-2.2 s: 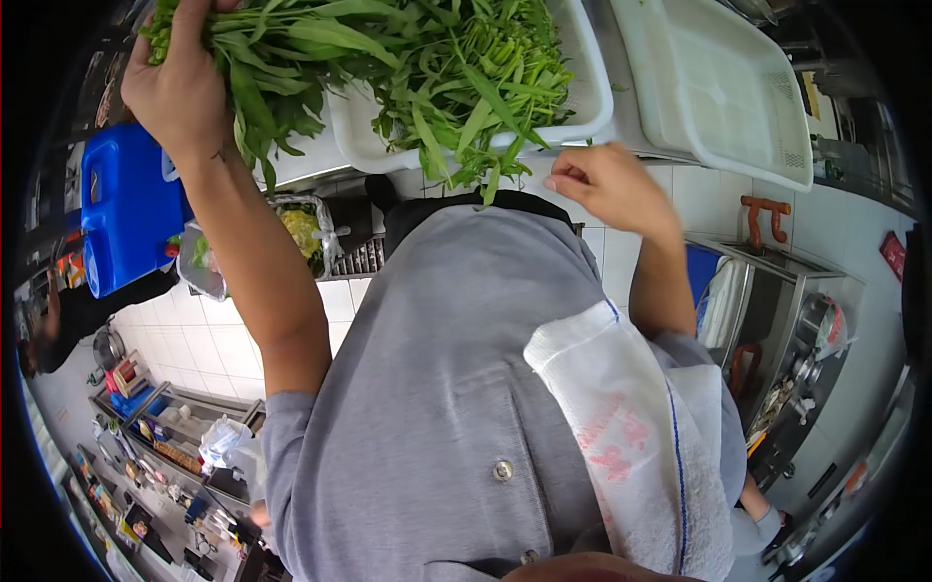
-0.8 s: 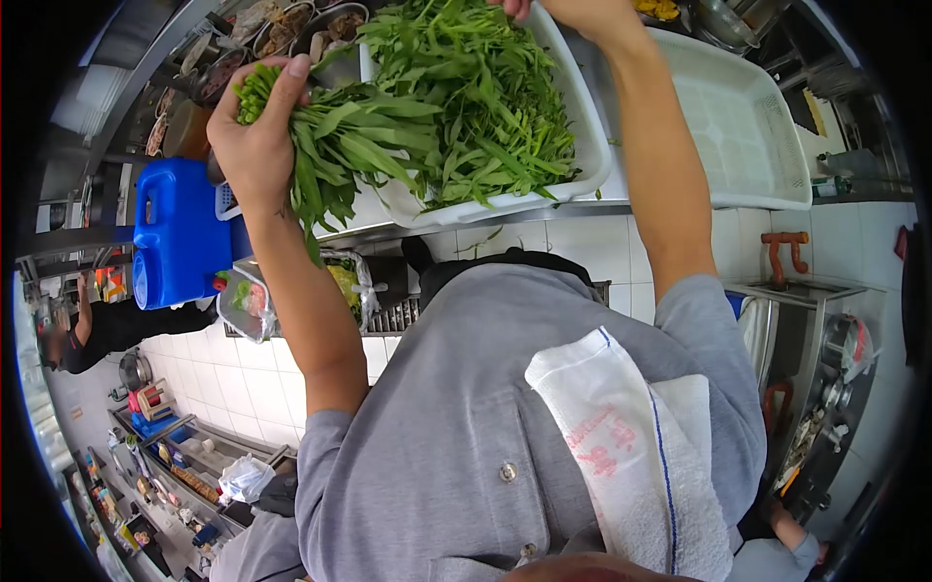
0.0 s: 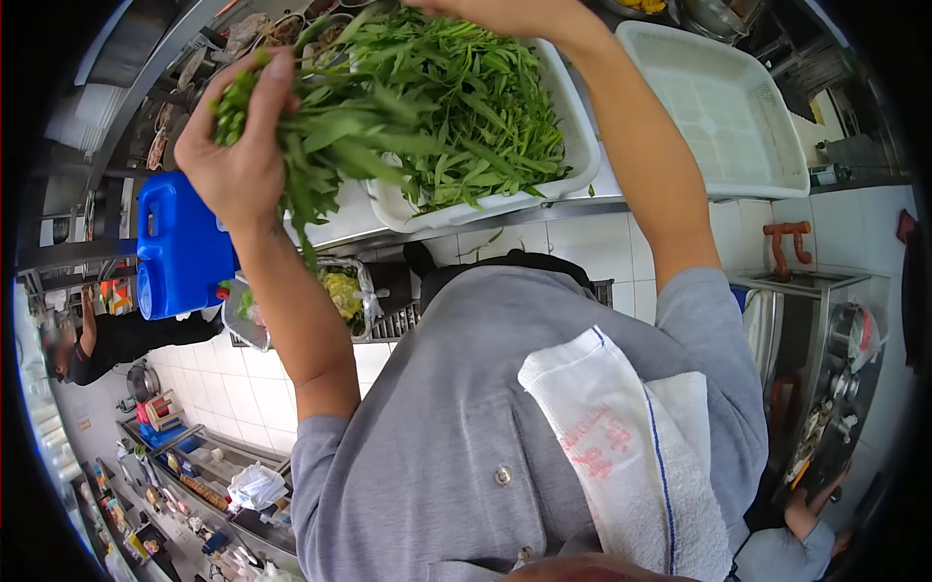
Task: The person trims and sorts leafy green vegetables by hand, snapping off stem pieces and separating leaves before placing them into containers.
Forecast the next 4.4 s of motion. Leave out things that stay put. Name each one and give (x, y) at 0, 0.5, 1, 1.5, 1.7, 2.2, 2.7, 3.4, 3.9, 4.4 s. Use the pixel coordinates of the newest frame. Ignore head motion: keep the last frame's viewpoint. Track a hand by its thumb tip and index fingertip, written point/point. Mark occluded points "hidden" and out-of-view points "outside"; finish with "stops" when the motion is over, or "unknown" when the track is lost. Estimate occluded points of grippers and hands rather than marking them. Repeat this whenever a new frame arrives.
bunch of water spinach: (320, 134) (308, 156) (336, 157) (317, 176) (325, 167) (308, 177) (327, 148) (328, 153) (325, 166) (310, 174)
left hand: (292, 55)/(279, 48) (252, 96)/(252, 89) (296, 80)/(294, 61) (272, 101)/(270, 84) (281, 93)/(279, 77) (267, 106)/(262, 97) (307, 73)/(299, 63) (301, 76)/(291, 65) (299, 80)/(282, 65) (266, 93)/(255, 85)
right hand: outside/(419, 1) (471, 52)/(472, 51) (394, 27)/(379, 28) (511, 106)/(500, 96) (490, 117)/(487, 108) outside outside outside outside (495, 49)/(493, 46)

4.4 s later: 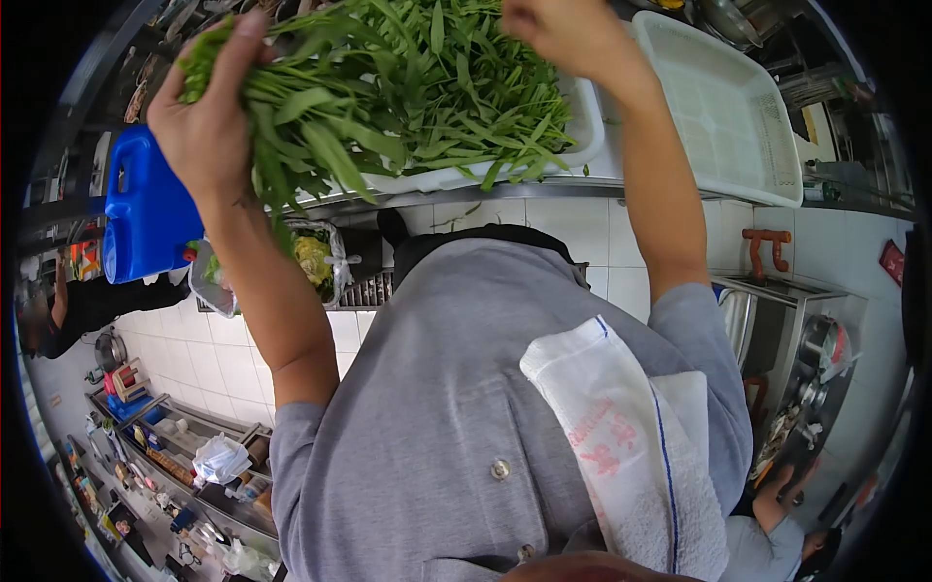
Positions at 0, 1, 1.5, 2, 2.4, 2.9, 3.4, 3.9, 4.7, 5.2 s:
bunch of water spinach: (299, 116) (397, 68) (326, 67) (339, 55) (409, 80) (312, 96) (323, 110) (433, 98) (341, 94) (297, 114)
water spinach stalk: hidden hidden hidden hidden hidden (492, 78) (478, 25) hidden hidden hidden
left hand: (264, 23)/(253, 16) outside outside outside outside (286, 12)/(276, 2) (303, 32)/(291, 18) (430, 16)/(417, 1) (307, 22)/(298, 14) (271, 51)/(256, 47)
right hand: (516, 12)/(514, 8) outside (580, 117)/(585, 109) outside outside (513, 56)/(508, 47) outside outside outside outside

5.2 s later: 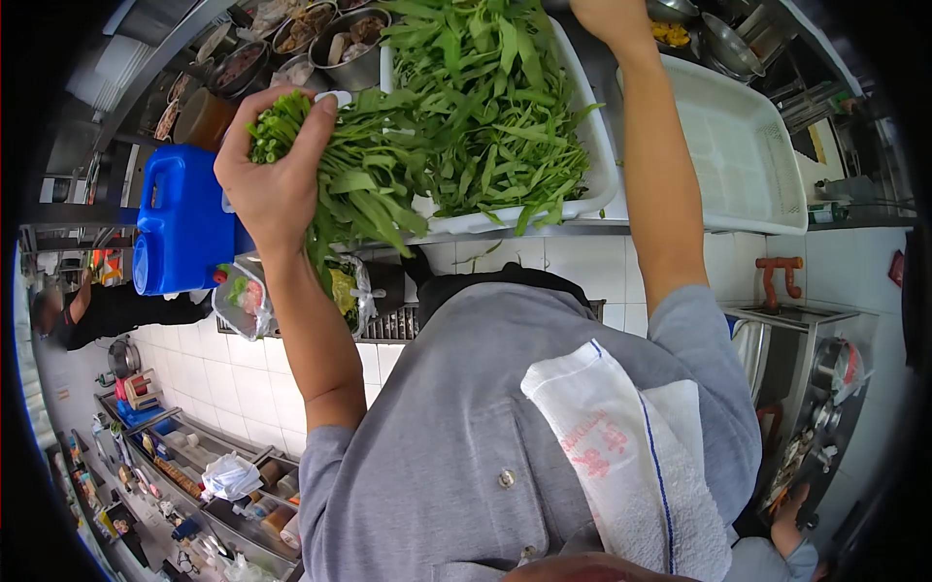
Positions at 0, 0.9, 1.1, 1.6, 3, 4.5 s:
bunch of water spinach: (349, 163) (443, 132) (427, 146) (428, 147) (362, 151) (397, 151)
left hand: (325, 102)/(310, 96) (453, 69)/(452, 56) (441, 81)/(441, 72) (446, 91)/(445, 80) (312, 110)/(303, 92) (441, 260)/(450, 200)
right hand: outside (462, 54)/(444, 35) (488, 25)/(484, 21) (498, 52)/(496, 40) (535, 71)/(515, 67) (449, 120)/(464, 118)

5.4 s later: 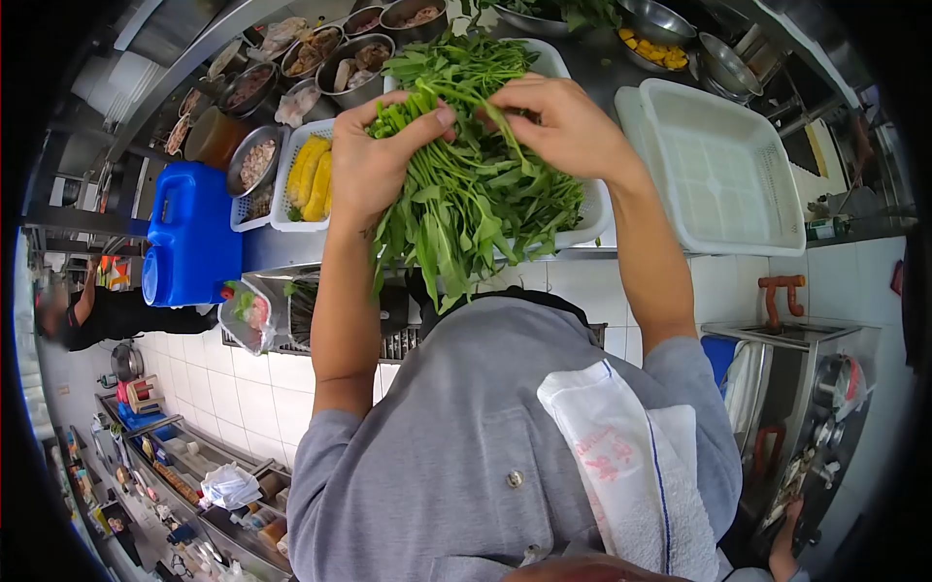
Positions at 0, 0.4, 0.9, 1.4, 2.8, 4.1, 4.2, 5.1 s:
bunch of water spinach: (444, 189) (437, 195) (447, 197) (342, 206) (375, 231) (415, 166) (379, 173) (417, 201)
water spinach stalk: hidden hidden hidden hidden hidden (452, 95) (481, 87) hidden
left hand: (446, 111)/(443, 106) (427, 113)/(425, 107) (442, 133)/(432, 120) (295, 166)/(286, 145) (358, 180)/(352, 166) (407, 104)/(389, 89) (347, 113)/(330, 102) (393, 121)/(388, 111)
right hand: (499, 127)/(488, 122) (471, 135)/(459, 123) (477, 89)/(488, 81) (549, 110)/(545, 102) (485, 175)/(476, 166) (476, 70)/(466, 56) (526, 44)/(519, 31) (483, 49)/(481, 46)

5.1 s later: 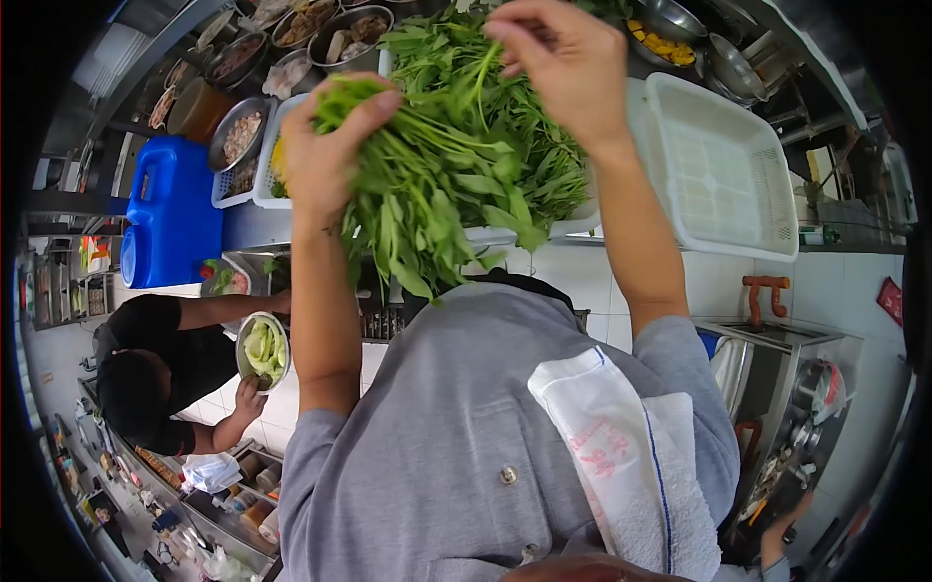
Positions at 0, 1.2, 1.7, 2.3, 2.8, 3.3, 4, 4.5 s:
bunch of water spinach: (412, 182) (292, 233) (294, 226) (418, 134) (437, 140) (408, 163) (339, 193) (427, 191)
left hand: (391, 95)/(386, 84) (209, 189)/(201, 172) (229, 175)/(214, 167) (427, 51)/(414, 27) (480, 62)/(464, 32) (437, 92)/(416, 64) (324, 111)/(307, 99) (419, 102)/(395, 80)
right hand: (497, 25)/(495, 21) (499, 141)/(503, 134) (566, 2)/outside (493, 26)/(482, 21) (512, 51)/(488, 23) (530, 48)/(510, 35) (603, 59)/(602, 50) (461, 81)/(452, 72)

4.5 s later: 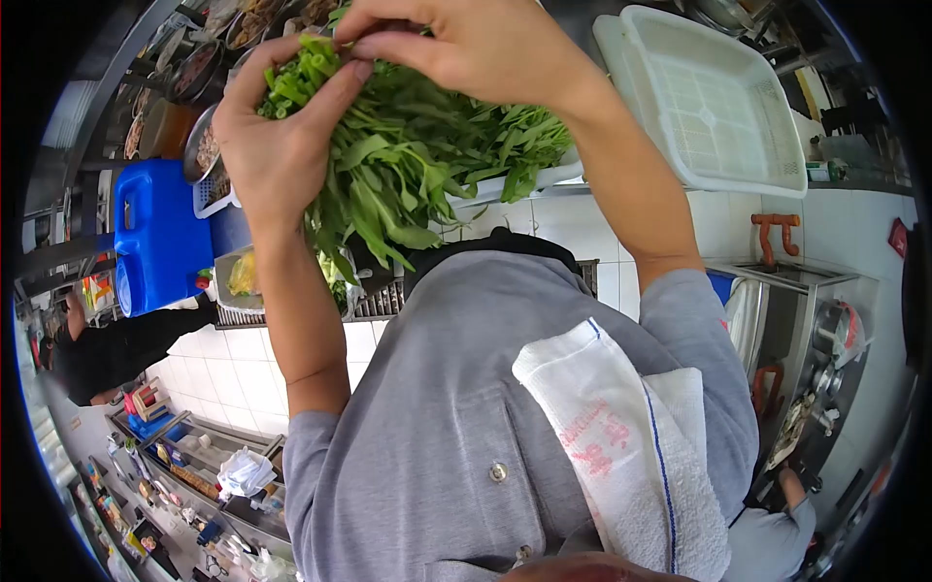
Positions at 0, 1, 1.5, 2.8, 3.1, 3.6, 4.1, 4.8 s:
bunch of water spinach: (371, 160) (303, 199) (300, 186) (266, 202) (267, 219) (276, 208) (345, 126) (279, 164)
water spinach stalk: hidden hidden hidden hidden (465, 78) outside (384, 17) hidden
left hand: (349, 70)/(320, 54) (262, 126)/(241, 121) (244, 122)/(228, 118) (201, 162)/(179, 150) (202, 176)/(181, 167) (227, 152)/(206, 148) (335, 37)/(314, 21) (251, 109)/(218, 102)
right hand: (380, 36)/(370, 29) (461, 105)/(448, 101) outside (519, 88)/(502, 81) (501, 82)/(498, 74) outside outside outside

